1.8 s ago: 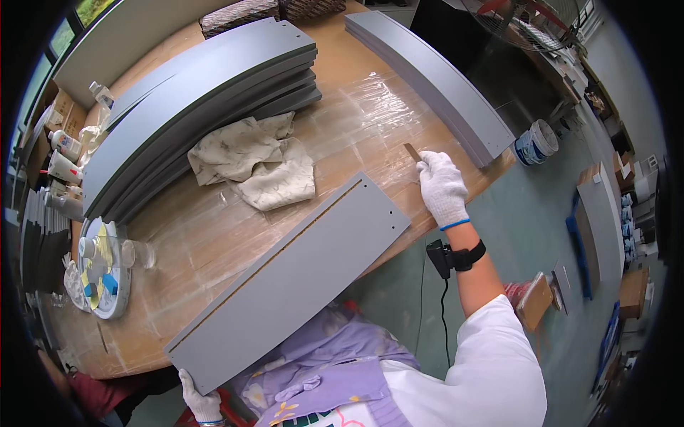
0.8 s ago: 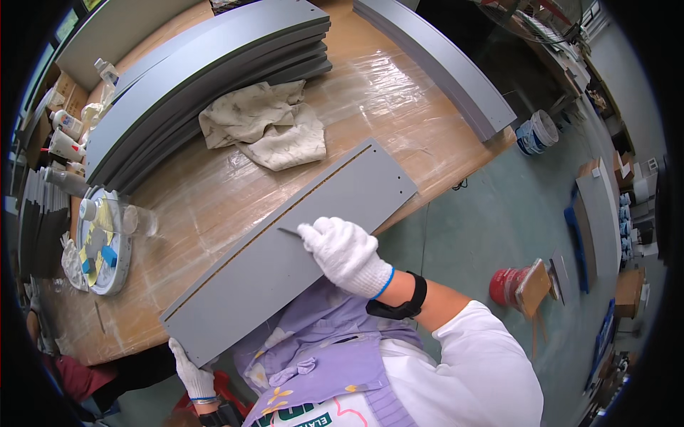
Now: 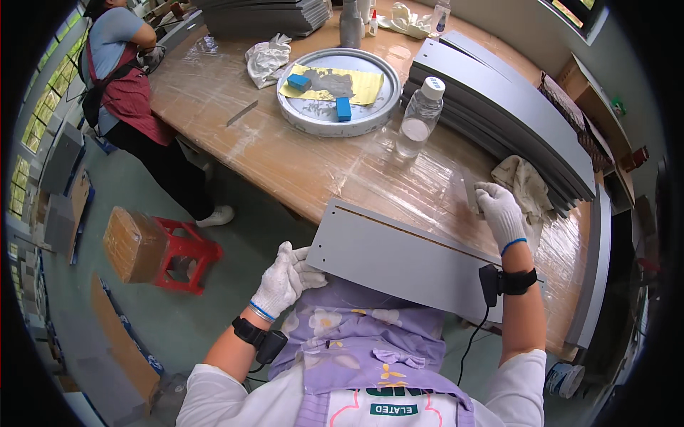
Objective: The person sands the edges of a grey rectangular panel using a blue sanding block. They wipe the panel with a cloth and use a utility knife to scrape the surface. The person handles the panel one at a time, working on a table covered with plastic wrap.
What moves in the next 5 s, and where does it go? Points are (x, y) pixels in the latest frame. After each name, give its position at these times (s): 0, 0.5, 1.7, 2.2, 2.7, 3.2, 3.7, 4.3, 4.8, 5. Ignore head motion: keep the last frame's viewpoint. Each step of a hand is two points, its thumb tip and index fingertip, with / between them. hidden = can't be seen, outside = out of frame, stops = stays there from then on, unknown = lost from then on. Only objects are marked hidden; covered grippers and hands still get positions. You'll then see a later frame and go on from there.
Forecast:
grey rectangular panel: (427, 267) (409, 262) (410, 289) (409, 294) (418, 290) (385, 270) (381, 269) (394, 264) (399, 263) (403, 273)
metal utility knife blade: (472, 197) hidden hidden hidden hidden (461, 179) stops
blue sanding block: (343, 109) (340, 111) (249, 260) (261, 265) (263, 265) (302, 149) (319, 176) (335, 163) (323, 192) (308, 221)
left hand: (281, 244)/(315, 252) (320, 266)/(346, 265) (375, 275)/(388, 267) (373, 279)/(388, 270) (381, 281)/(392, 265) (365, 301)/(381, 292) (360, 310)/(376, 290) (362, 291)/(379, 277) (358, 272)/(371, 267) (361, 274)/(371, 270)
right hand: (477, 195)/(477, 188) (350, 116)/(368, 108) (298, 253)/(257, 240) (301, 249)/(269, 256) (302, 252)/(271, 260) (319, 144)/(313, 123) (339, 171)/(321, 162) (346, 161)/(339, 143) (342, 198)/(331, 171) (332, 224)/(313, 199)

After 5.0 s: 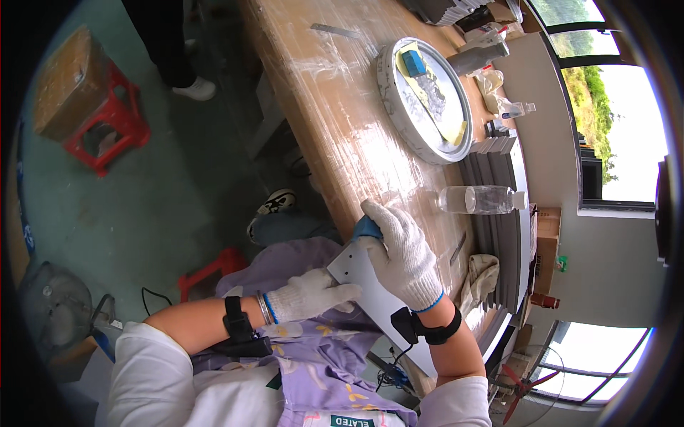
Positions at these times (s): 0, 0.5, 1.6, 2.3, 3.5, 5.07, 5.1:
grey rectangular panel: (395, 310) (392, 307) (398, 293) (403, 307) (389, 310) stops
blue sanding block: (368, 228) (377, 220) (404, 208) (400, 208) (434, 285) (441, 372) (439, 371)
left hand: (356, 291)/(356, 286) (361, 286)/(358, 285) (364, 293)/(364, 287) (351, 290)/(360, 285) (331, 276)/(341, 278) (357, 275)/(357, 274) (363, 283)/(363, 283)
right hand: (372, 237)/(375, 201) (372, 240)/(372, 202) (407, 215)/(413, 187) (401, 222)/(412, 204) (433, 298)/(448, 282) (449, 378)/(449, 370) (447, 377)/(447, 369)

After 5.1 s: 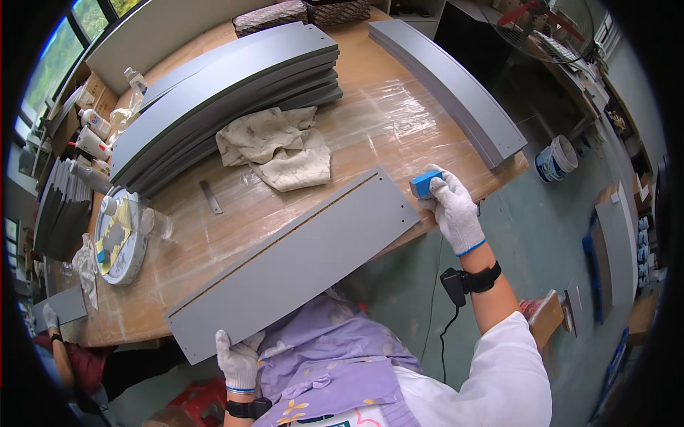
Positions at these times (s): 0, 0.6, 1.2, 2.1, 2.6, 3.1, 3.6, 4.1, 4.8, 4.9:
grey rectangular panel: (294, 263) (291, 281) (291, 278) (276, 267) (273, 268) (279, 300) (277, 297) (280, 299) (291, 290) (291, 288)
blue sanding block: (426, 185) (442, 202) (455, 252) (450, 271) (458, 270) (434, 197) (432, 194) (424, 199) (406, 213) (411, 224)
left hand: (218, 329)/(230, 319) (238, 327)/(252, 314) (240, 318)/(254, 307) (220, 324)/(233, 311) (218, 329)/(232, 313) (234, 356)/(253, 338) (231, 352)/(246, 334) (229, 349)/(243, 331) (256, 324)/(266, 312) (258, 325)/(267, 314)
right hand: (441, 173)/(432, 163) (458, 201)/(444, 193) (461, 255)/(458, 238) (438, 289)/(463, 249) (449, 286)/(465, 244) (445, 192)/(423, 164) (439, 191)/(418, 166) (435, 196)/(420, 165) (409, 219)/(411, 194) (411, 228)/(412, 202)

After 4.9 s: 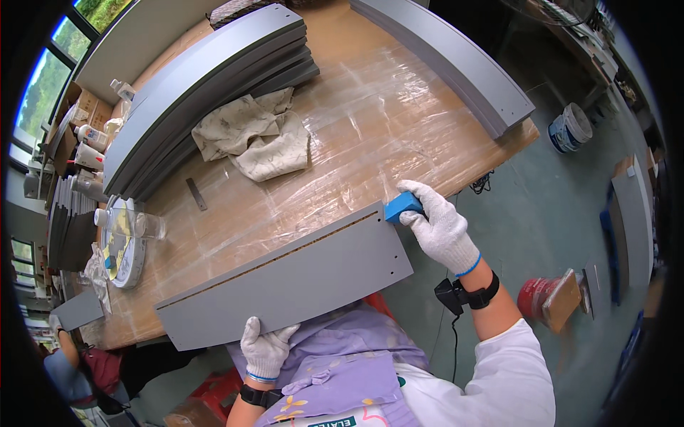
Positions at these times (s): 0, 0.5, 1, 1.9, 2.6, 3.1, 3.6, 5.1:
grey rectangular panel: (284, 279) (283, 280) (282, 279) (293, 262) (288, 263) (290, 260) (273, 261) (215, 301)
blue sanding block: (403, 207) (411, 231) (418, 247) (386, 278) (453, 238) (427, 243) (388, 238) (234, 337)
left hand: (251, 318)/(260, 306) (248, 315)/(261, 304) (248, 316)/(259, 305) (258, 300)/(270, 291) (260, 299)/(276, 288) (246, 304)/(273, 295) (229, 312)/(260, 302) (186, 338)/(195, 328)
right hand: (404, 211)/(404, 182) (408, 232)/(411, 201) (417, 249)/(417, 220) (383, 287)/(398, 268) (442, 243)/(464, 224) (412, 251)/(429, 232) (377, 247)/(383, 227) (249, 340)/(216, 333)

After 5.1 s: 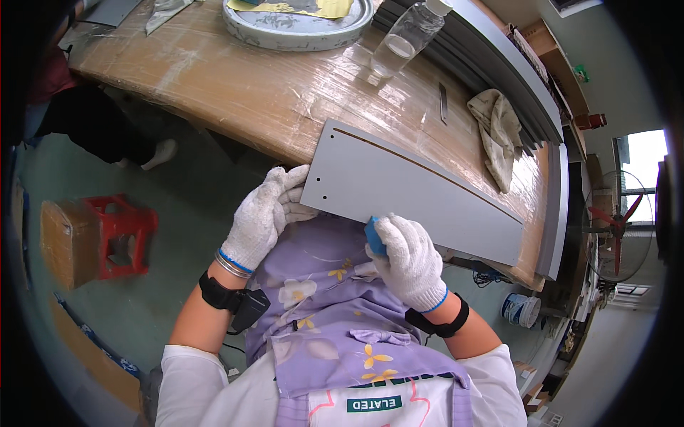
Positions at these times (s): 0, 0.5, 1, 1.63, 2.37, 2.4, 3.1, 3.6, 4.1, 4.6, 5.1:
grey rectangular panel: (422, 200) (413, 197) (413, 198) (433, 206) (450, 211) (451, 212) (448, 213) (441, 209) (405, 199) (410, 198) (433, 202)
blue sanding block: (375, 237) (331, 221) (358, 232) (455, 257) (508, 225) stops
left hand: (275, 172)/(302, 175) (269, 171)/(314, 178) (262, 168)/(313, 183) (253, 167)/(291, 176) (439, 254)/(456, 246) (437, 253)/(454, 246) (436, 309)/(452, 290) (462, 274)/(476, 232) (238, 157)/(215, 116) (283, 205)/(277, 153) (346, 204)/(357, 168)
right hand: (370, 249)/(375, 220) (336, 238)/(325, 202) (360, 250)/(351, 215) (447, 263)/(467, 248) (514, 224)/(511, 215) (514, 224)/(511, 215) (514, 225)/(512, 215) (516, 226)/(514, 216) stops

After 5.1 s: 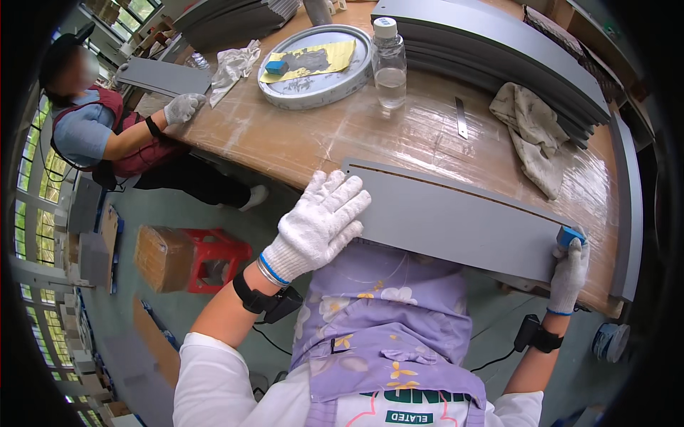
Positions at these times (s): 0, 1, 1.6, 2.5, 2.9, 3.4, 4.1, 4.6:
grey rectangular panel: (457, 221) (453, 224) (468, 233) (497, 233) (492, 219) (488, 258) (460, 238) (465, 237)
blue sanding block: (570, 238) (571, 239) (592, 304) (597, 277) (592, 315) (596, 296) (522, 224) (589, 237)
left hand: (358, 227)/(363, 195) (297, 186)/(300, 157) (328, 198)/(340, 165) (333, 194)/(348, 165) (317, 224)/(330, 198) (317, 197)/(339, 194) (301, 202)/(338, 206) (303, 222)/(338, 222)
right hand: (578, 240)/(575, 226) (577, 241)/(575, 227) (599, 314)/(597, 298) (601, 287)/(598, 278) (599, 326)/(597, 311) (606, 307)/(598, 283) (540, 230)/(523, 213) (599, 248)/(591, 232)

